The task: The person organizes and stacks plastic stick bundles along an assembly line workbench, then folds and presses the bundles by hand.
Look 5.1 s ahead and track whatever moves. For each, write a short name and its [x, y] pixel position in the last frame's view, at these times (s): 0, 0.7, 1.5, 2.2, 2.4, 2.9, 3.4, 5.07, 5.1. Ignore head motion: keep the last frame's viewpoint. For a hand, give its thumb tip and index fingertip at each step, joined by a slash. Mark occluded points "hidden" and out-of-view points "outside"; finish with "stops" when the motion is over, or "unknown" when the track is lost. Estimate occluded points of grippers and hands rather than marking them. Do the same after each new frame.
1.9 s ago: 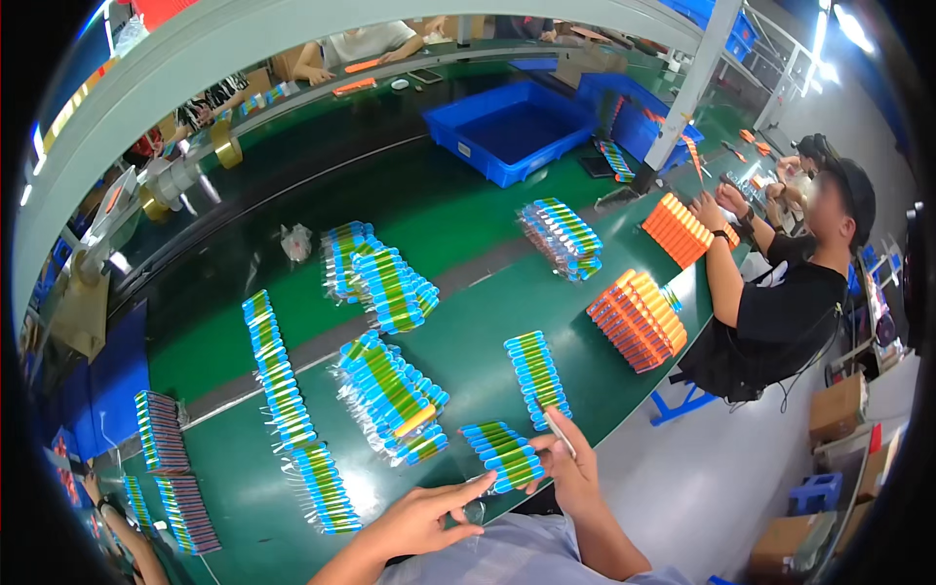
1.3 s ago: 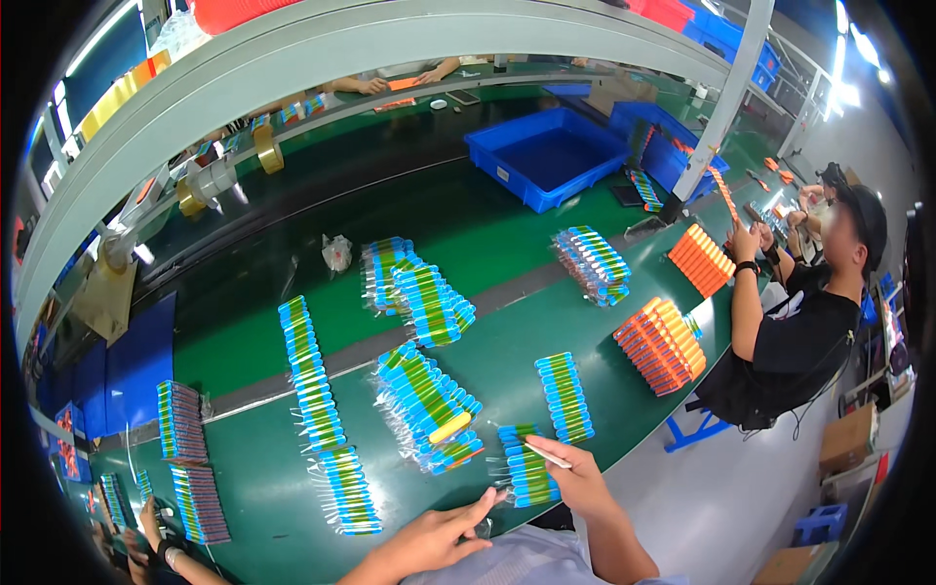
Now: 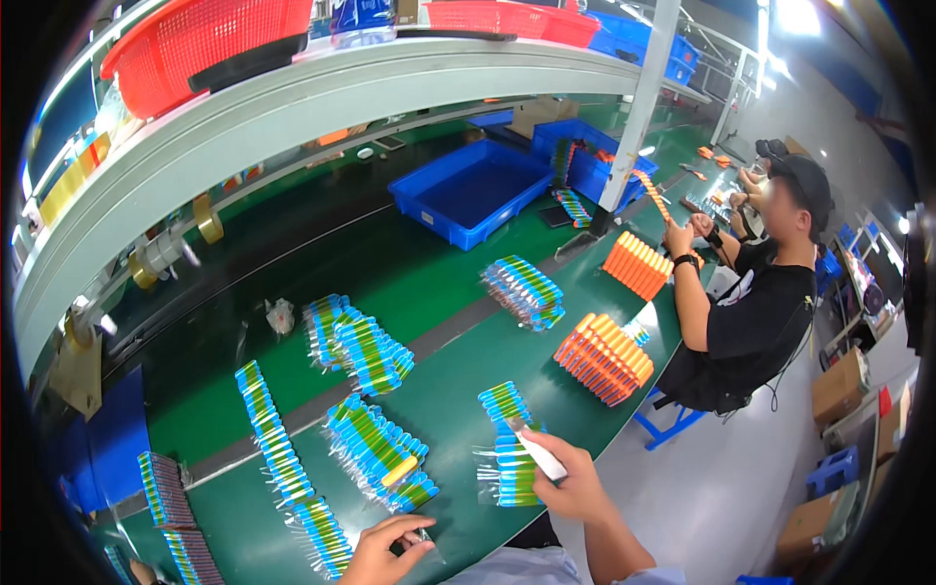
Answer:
white-handled knife: [540, 455] [508, 416] [481, 316] [472, 319] [473, 318] [479, 336] [485, 356] [525, 466] [526, 468]
blue-green stick strip: [515, 469] [503, 426] [465, 329] [459, 335] [467, 335] [464, 329] [463, 341] stops
left hand: [431, 546]/[434, 525] [447, 540]/[440, 516] [451, 538]/[444, 516] [451, 536]/[444, 514] [451, 536]/[444, 514] [451, 537]/[441, 514] [445, 543]/[438, 519] [279, 304]/[278, 300] [286, 310]/[285, 307]
right hand: [541, 479]/[526, 435] [502, 427]/[496, 399] [475, 322]/[469, 304] [474, 331]/[458, 314] [480, 337]/[471, 311] [480, 362]/[478, 339] [479, 368]/[479, 343] [525, 460]/[524, 448] [524, 460]/[523, 449]

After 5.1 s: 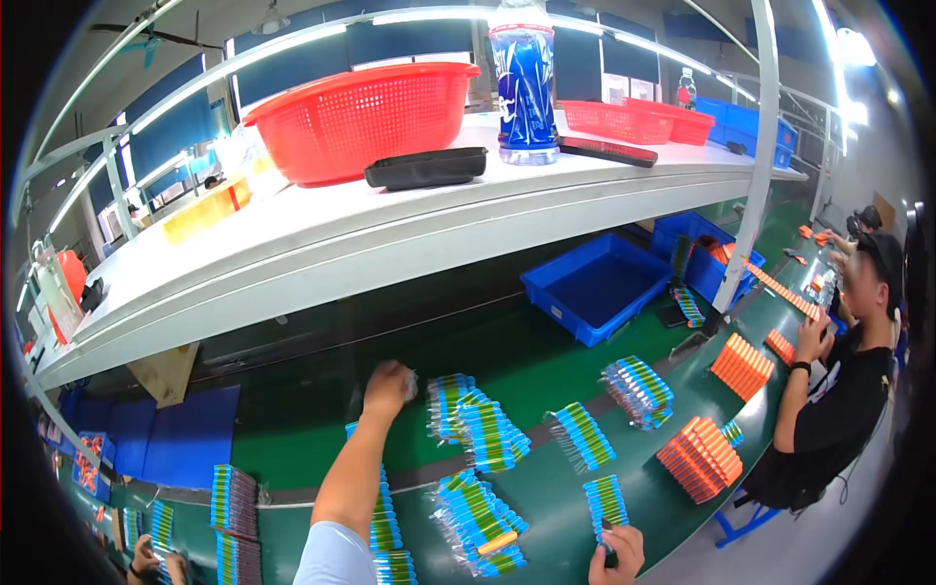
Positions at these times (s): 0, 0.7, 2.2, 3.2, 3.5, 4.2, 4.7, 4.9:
white-handled knife: [610, 553] [570, 553] hidden [578, 554] stops
blue-green stick bundle: [493, 433] [493, 433] [517, 558] [512, 547] [487, 538] [551, 569] [541, 562] [539, 561]
left hand: [406, 380]/[406, 377] [385, 515]/[392, 482] outside/[477, 544] [475, 550]/[494, 543] [452, 549]/[469, 535] [527, 581]/[539, 564] stops
right hand: [607, 546]/[610, 537] [570, 563]/[572, 548] [526, 554]/[514, 519] [606, 561]/[615, 521] [677, 508]/[673, 502] [561, 554]/[567, 536] [540, 575]/[545, 547] [538, 577]/[550, 561]

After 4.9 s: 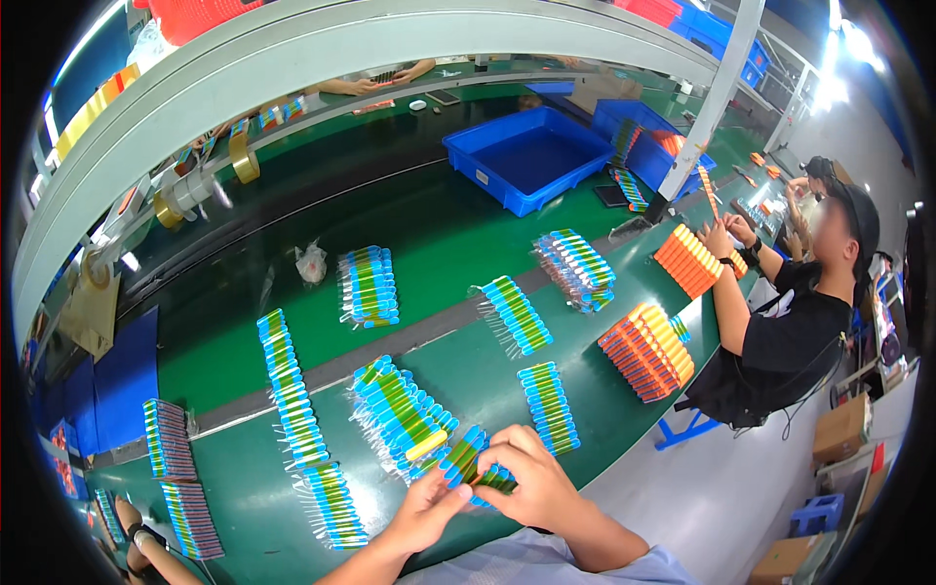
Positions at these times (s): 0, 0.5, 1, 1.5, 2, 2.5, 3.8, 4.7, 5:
blue-green stick bundle: [477, 465] [454, 500] [454, 506] [452, 500] [456, 453] [457, 442] [430, 449] [455, 454] [454, 451]
blue-green stick strip with orange back: hidden [621, 472] [548, 278] [519, 310] stops
left hand: [470, 493]/[474, 462] [410, 466]/[426, 452] [418, 500]/[415, 511] [410, 497]/[417, 502] [415, 453]/[442, 440] [399, 438]/[439, 423] [393, 472]/[419, 443] [421, 446]/[450, 432] [417, 449]/[443, 434]
right hand: [478, 489]/[488, 469] [649, 442]/[652, 421] [556, 271]/[546, 263] [524, 283]/[532, 267] [465, 465]/[469, 405] [471, 478]/[471, 441] [461, 446]/[457, 407] [479, 478]/[488, 461] [477, 480]/[484, 459]

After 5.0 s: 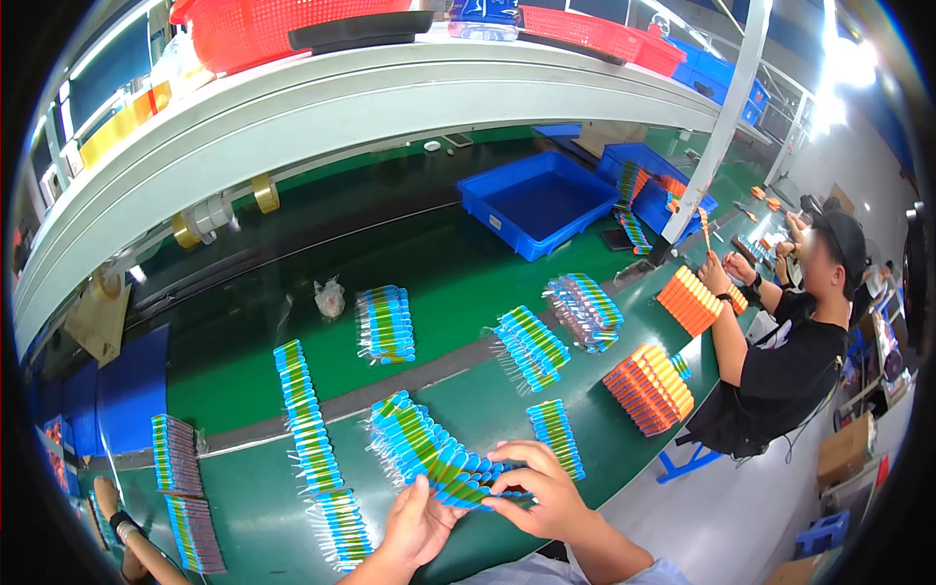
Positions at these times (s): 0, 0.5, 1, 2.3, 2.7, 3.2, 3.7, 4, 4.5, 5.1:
blue-green stick bundle: [468, 480] [453, 470] [480, 489] [466, 487] [465, 490] [382, 467] [479, 500] [487, 497] [489, 502] [496, 507]
left hand: [433, 478]/[458, 464] [429, 472]/[445, 464] [441, 487]/[459, 473] [437, 484]/[468, 477] [398, 474]/[423, 464] [346, 478]/[370, 464] [462, 531]/[475, 497] [488, 540]/[487, 490] [470, 515]/[483, 489] [488, 528]/[492, 494]
right hand: [490, 506]/[498, 486] [472, 526]/[480, 518] [521, 517]/[519, 494] [492, 500]/[494, 490] [580, 522]/[587, 511] [691, 454]/[702, 443] [488, 489]/[490, 464] [481, 483]/[481, 459] [492, 498]/[498, 471] [491, 500]/[502, 479]

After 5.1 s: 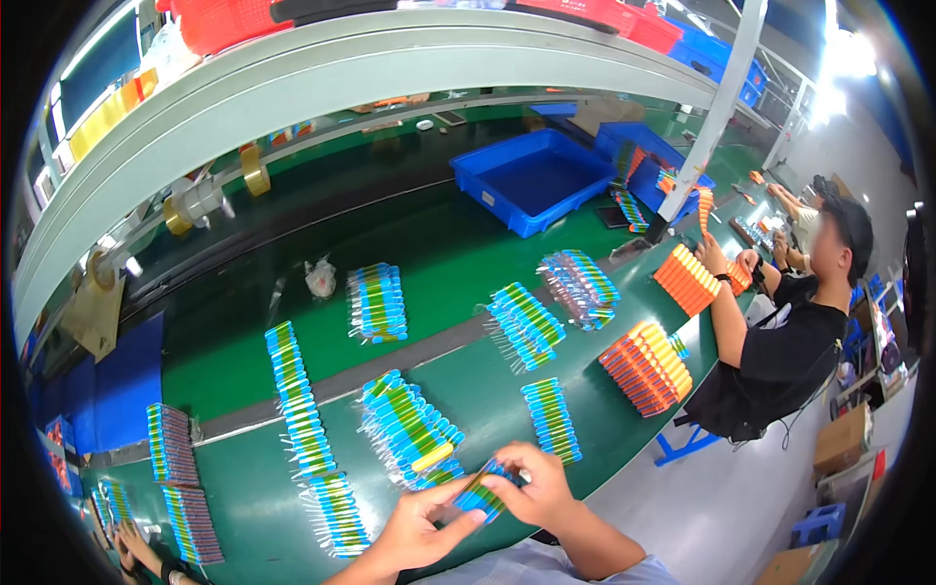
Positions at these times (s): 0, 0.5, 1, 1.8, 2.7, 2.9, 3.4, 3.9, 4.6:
blue-green stick bundle: [487, 491] [515, 420] [524, 314] [515, 332] stops
left hand: [480, 513]/[484, 478] [461, 483]/[449, 435] [339, 519]/[321, 488] [333, 523]/[318, 499] [439, 468]/[420, 437] [449, 465]/[426, 430] [460, 467]/[432, 426] [434, 482]/[401, 434] [353, 483]/[347, 452]
right hand: [483, 484]/[494, 462] [528, 410]/[521, 387] [542, 294]/[539, 274] [495, 334]/[529, 300] [464, 466]/[458, 463] [467, 455]/[456, 451] [471, 450]/[462, 447] [434, 471]/[433, 463] [422, 470]/[423, 468]

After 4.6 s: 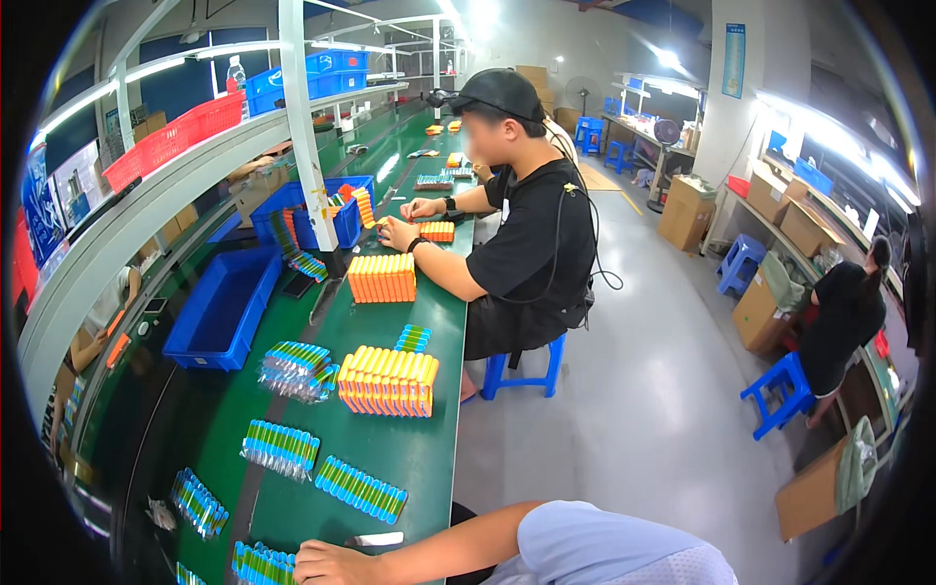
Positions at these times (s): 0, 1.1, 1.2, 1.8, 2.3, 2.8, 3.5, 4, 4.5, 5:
blue-green stick bundle with yellow end: [266, 565] [290, 584] outside [301, 580] [318, 578] outside [342, 569] [408, 524] [383, 506] [337, 531]
blue-green stick strip: hidden hidden hidden hidden hidden [302, 575] outside [275, 451] stops
left hand: outside outside outside outside [277, 584]/[266, 576] outside/[269, 578] outside [268, 451]/[251, 442] [269, 463]/[261, 450] [322, 549]/[324, 533]
right hand: outside outside outside [295, 569]/[269, 548] [300, 573]/[282, 565] outside [344, 554]/[313, 538] [396, 503]/[376, 496] [380, 490]/[360, 470] [344, 526]/[323, 505]

